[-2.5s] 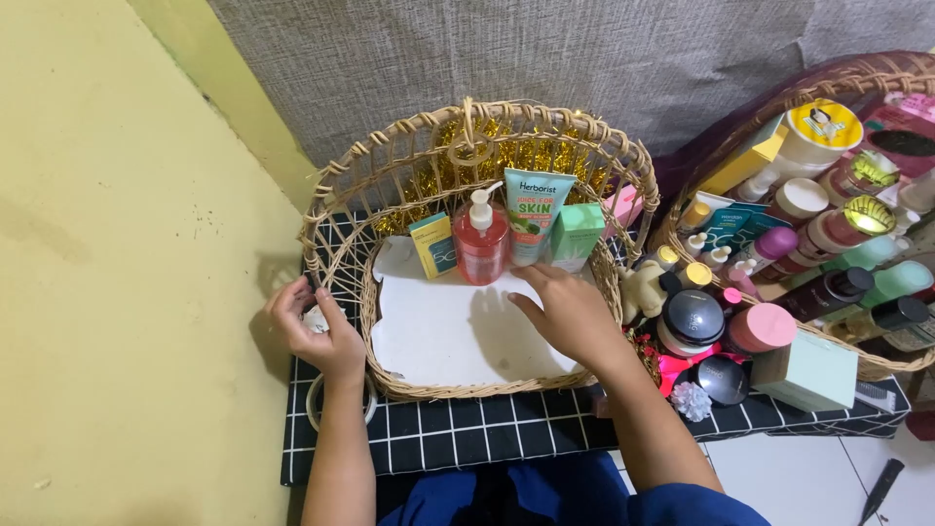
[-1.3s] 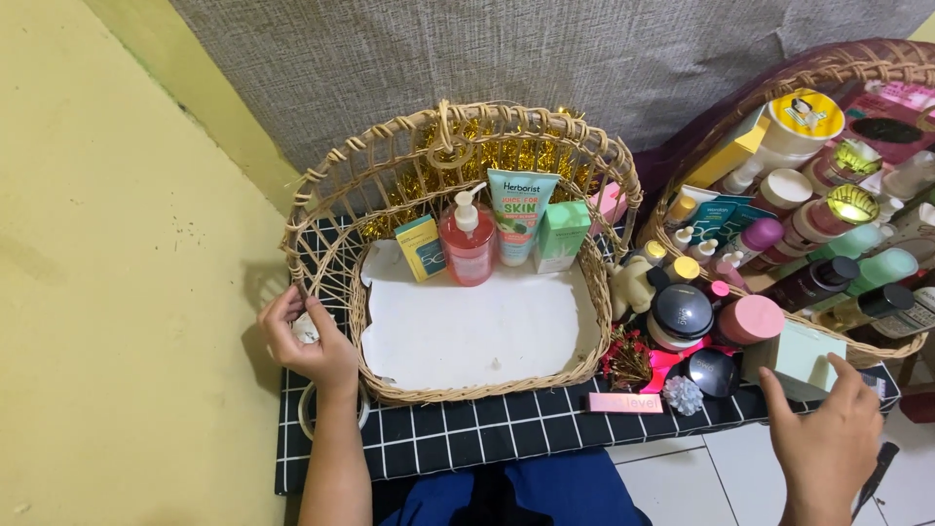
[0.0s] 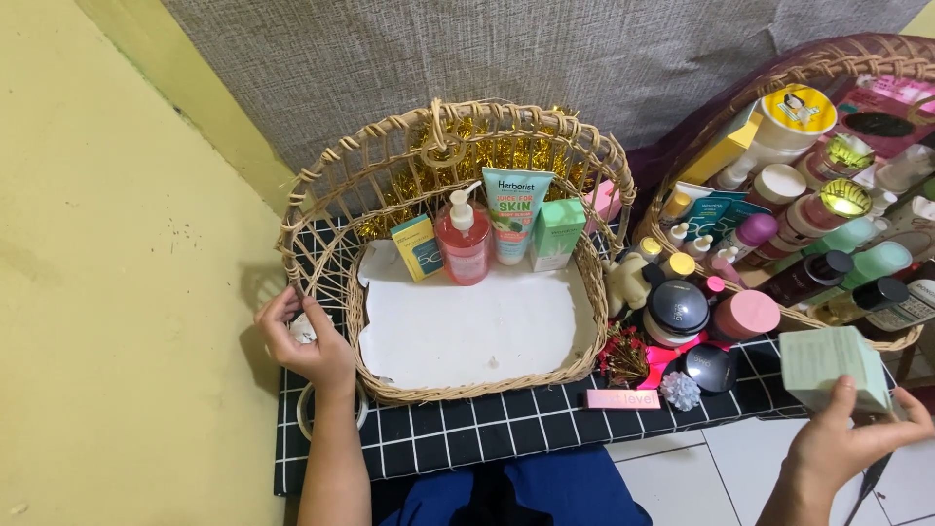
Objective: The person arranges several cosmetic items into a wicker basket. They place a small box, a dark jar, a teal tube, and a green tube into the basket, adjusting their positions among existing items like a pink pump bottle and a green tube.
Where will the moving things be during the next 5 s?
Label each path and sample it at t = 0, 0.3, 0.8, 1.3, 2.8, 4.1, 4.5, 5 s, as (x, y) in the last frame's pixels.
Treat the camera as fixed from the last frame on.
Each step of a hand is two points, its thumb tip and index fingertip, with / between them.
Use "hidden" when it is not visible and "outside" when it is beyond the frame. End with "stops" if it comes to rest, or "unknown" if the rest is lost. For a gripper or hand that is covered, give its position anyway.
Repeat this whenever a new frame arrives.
pale mint cube box: (833, 370) (843, 354) (542, 294) (462, 320) (420, 316) (396, 298) stops
left hand: (302, 298)/(291, 290) (303, 298)/(290, 290) (305, 294)/(291, 286) (315, 298)/(300, 301) (428, 341)/(411, 308) (404, 319)/(388, 303) stops
right hand: (849, 383)/(896, 396) (846, 384)/(904, 391) (543, 342)/(568, 289) (476, 360)/(487, 315) (522, 303)/(514, 300) stops

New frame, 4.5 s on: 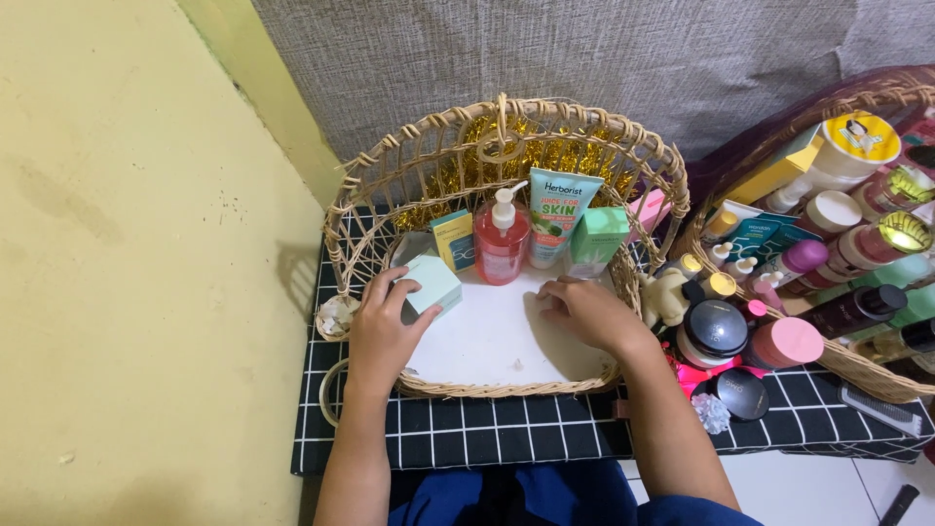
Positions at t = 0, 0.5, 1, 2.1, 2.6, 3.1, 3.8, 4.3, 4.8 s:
pale mint cube box: (430, 288) (428, 289) (470, 321) (547, 306) (554, 294) (550, 291) stops
left hand: (437, 310)/(416, 293) (439, 314)/(413, 291) (474, 357)/(459, 316) (517, 338)/(522, 296) (524, 321)/(533, 289) (532, 318)/(528, 289) (539, 317)/(536, 287) (538, 319)/(530, 290) (536, 313)/(529, 285)
right hand: (549, 314)/(545, 303) (548, 315)/(545, 303) (561, 310)/(553, 304) (579, 340)/(560, 279) (583, 324)/(571, 273) (575, 329)/(569, 263) (569, 320)/(571, 261) (575, 317)/(572, 270) (575, 315)/(574, 270)

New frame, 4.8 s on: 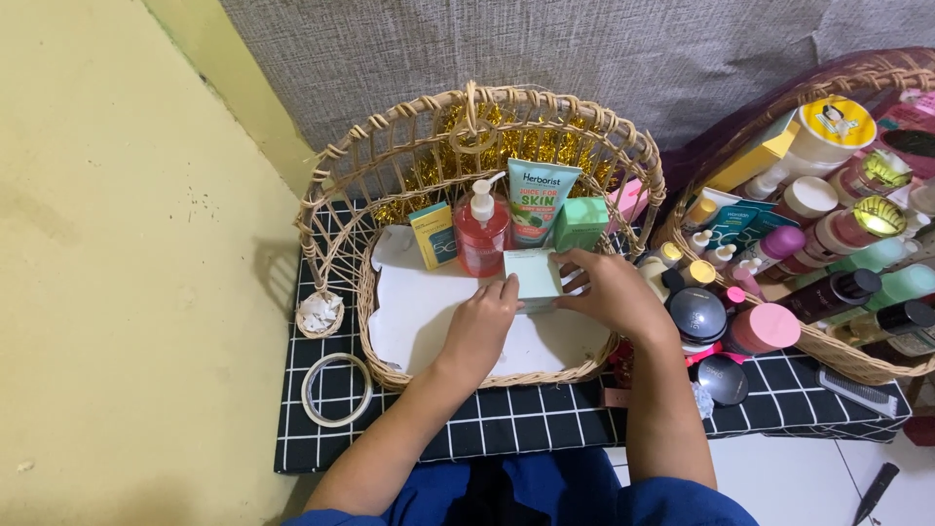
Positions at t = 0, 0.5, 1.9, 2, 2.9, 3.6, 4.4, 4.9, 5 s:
left hand: (520, 304)/(512, 277) (496, 269)/(471, 238) (423, 244)/(408, 216) (422, 243)/(409, 215) (426, 243)/(410, 210) (422, 246)/(408, 218) stops
right hand: (558, 306)/(557, 261) (554, 309)/(555, 260) (542, 258)/(543, 256) (539, 258)/(541, 257) (533, 276)/(528, 264) (532, 275)/(526, 263) (492, 250)/(502, 221) stops

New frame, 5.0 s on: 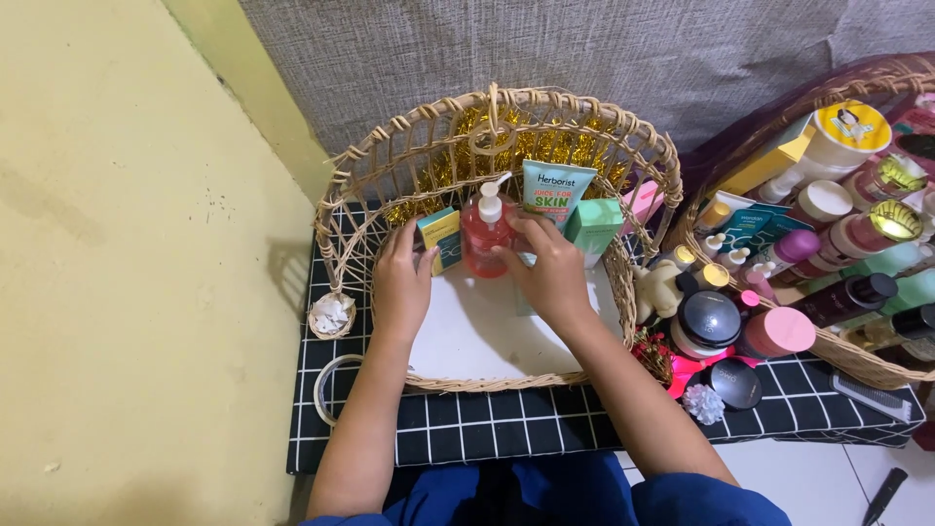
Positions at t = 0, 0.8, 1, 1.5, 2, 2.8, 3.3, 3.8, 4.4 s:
pale mint cube box: hidden (544, 280) (544, 281) (544, 281) (550, 281) (563, 292) (543, 273) stops
right hand: (499, 250)/(509, 226) (540, 315)/(535, 285) (549, 300)/(537, 288) (547, 299)/(541, 291) (526, 295)/(549, 295) (544, 310)/(559, 309) (517, 292)/(536, 284) (533, 308)/(536, 277) (554, 297)/(540, 281)

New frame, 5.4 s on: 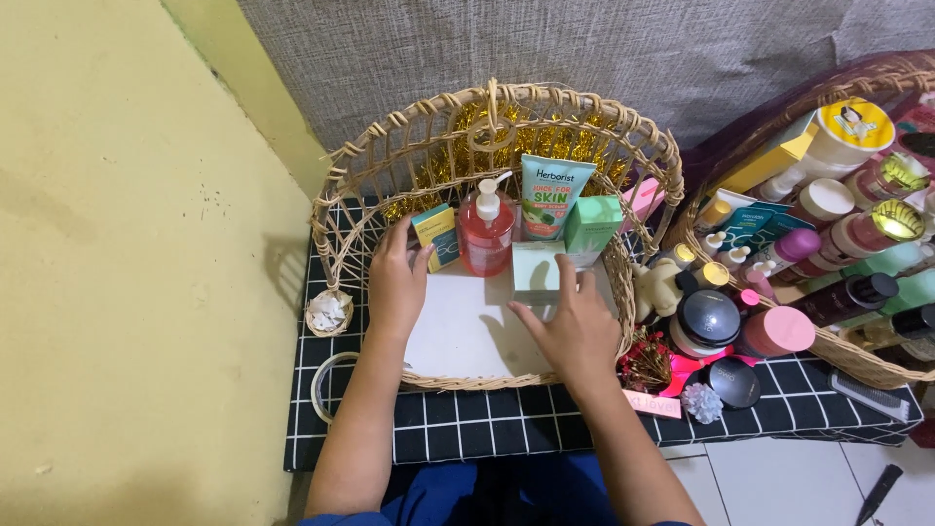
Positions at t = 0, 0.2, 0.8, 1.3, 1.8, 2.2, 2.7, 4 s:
right hand: (511, 306)/(561, 259) (515, 297)/(551, 262) (523, 296)/(552, 262) (521, 299)/(548, 264) (521, 298)/(547, 268) (534, 304)/(547, 268) (553, 266)/(570, 249) (490, 251)/(514, 211)

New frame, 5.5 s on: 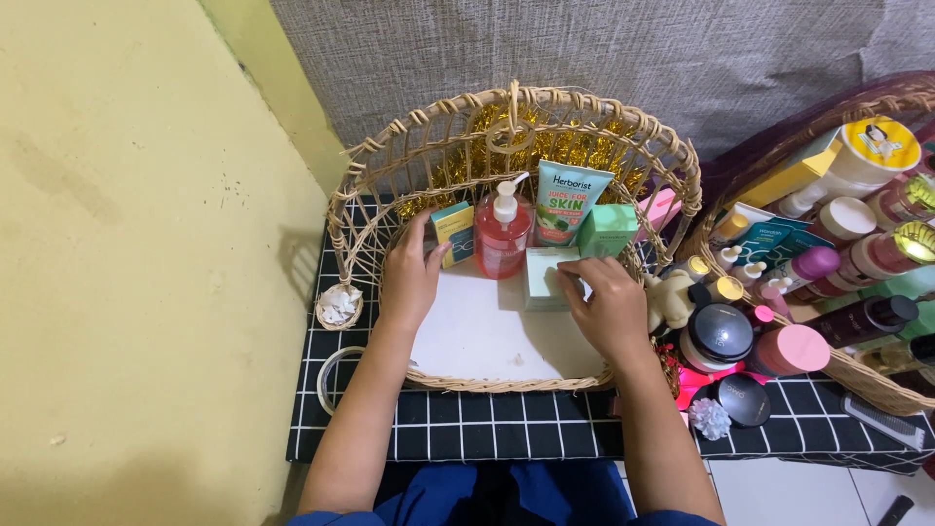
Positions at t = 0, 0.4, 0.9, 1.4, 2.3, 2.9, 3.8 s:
left hand: (446, 242)/(434, 212) (443, 239)/(435, 210) (444, 244)/(435, 217) (443, 242)/(434, 220) (446, 251)/(418, 213) (426, 230)/(411, 214) (494, 284)/(491, 283)
right hand: (562, 276)/(560, 269) (563, 273)/(559, 268) (560, 273)/(560, 268) (561, 273)/(561, 268) (580, 264)/(577, 261) (581, 263)/(580, 260) (570, 269)/(566, 267)

